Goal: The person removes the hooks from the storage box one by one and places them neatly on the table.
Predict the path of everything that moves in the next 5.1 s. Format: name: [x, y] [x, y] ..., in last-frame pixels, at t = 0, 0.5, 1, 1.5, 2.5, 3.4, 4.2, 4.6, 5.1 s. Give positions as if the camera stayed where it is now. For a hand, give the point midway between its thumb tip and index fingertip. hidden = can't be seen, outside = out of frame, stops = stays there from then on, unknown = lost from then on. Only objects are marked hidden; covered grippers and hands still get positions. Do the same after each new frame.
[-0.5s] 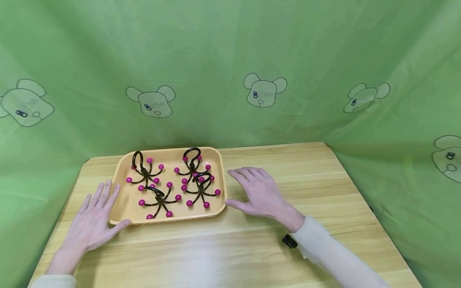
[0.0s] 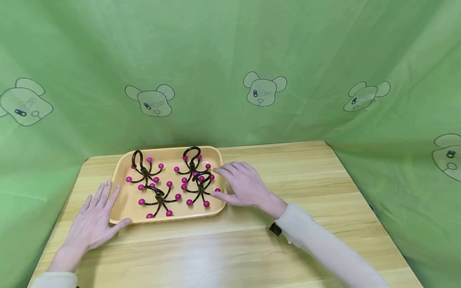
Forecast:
black six-prong hook with pink ball tips: [201, 187] [201, 187] [201, 187] [200, 188] [201, 188] [209, 180] [228, 174] [234, 172] [241, 168]
right hand: [224, 179] [215, 175] [213, 175] [212, 176] [211, 176] [220, 166] [240, 157] [248, 155] [254, 151]

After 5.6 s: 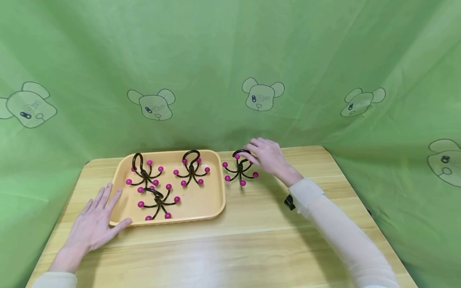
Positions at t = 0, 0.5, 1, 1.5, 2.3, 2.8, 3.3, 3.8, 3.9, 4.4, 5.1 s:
right hand: [252, 152] [252, 149] [251, 148] [253, 147] [247, 145] [230, 148] [215, 153] [205, 153] [204, 153] stops

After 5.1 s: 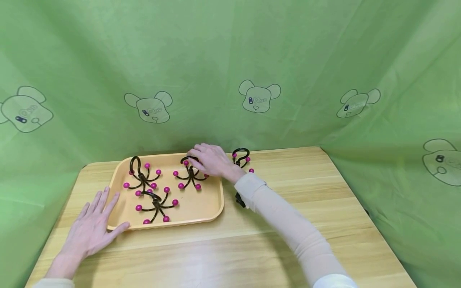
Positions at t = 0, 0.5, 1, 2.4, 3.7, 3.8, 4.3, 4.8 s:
black six-prong hook with pink ball tips: [191, 173] [193, 176] [196, 175] [228, 174] [263, 174] [264, 174] [271, 170] [272, 166]
right hand: [200, 158] [200, 161] [206, 161] [243, 158] [280, 158] [283, 158] [289, 156] [290, 153]

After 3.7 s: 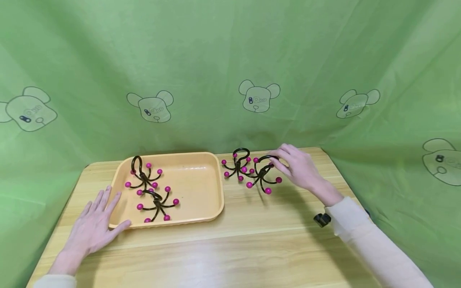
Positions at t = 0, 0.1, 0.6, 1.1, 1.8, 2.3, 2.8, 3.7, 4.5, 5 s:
black six-prong hook with pink ball tips: [262, 173] [264, 173] [270, 169] [272, 166] [270, 164] stops
right hand: [280, 157] [283, 158] [289, 155] [290, 153] [287, 149] [286, 147] [286, 147] [277, 145] [246, 162] [222, 177]

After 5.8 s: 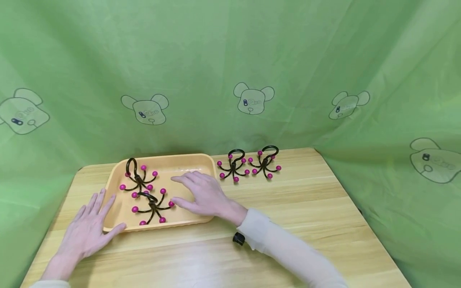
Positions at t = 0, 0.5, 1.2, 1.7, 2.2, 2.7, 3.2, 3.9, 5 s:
black six-prong hook with pink ball tips: [153, 206] [153, 206] [153, 206] [153, 206] [156, 206] [159, 201] [167, 195] [192, 186] [225, 185]
right hand: [185, 188] [170, 194] [161, 197] [161, 195] [164, 194] [168, 189] [179, 184] [206, 175] [241, 173]

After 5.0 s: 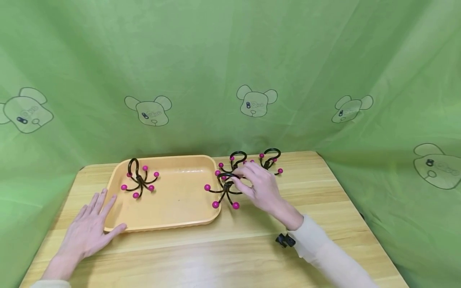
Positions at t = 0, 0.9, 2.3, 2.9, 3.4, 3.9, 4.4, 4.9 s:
black six-prong hook with pink ball tips: [227, 187] [242, 194] stops
right hand: [244, 176] [259, 182] [258, 185] [256, 181] [236, 181] [208, 179] [178, 178] [158, 175]

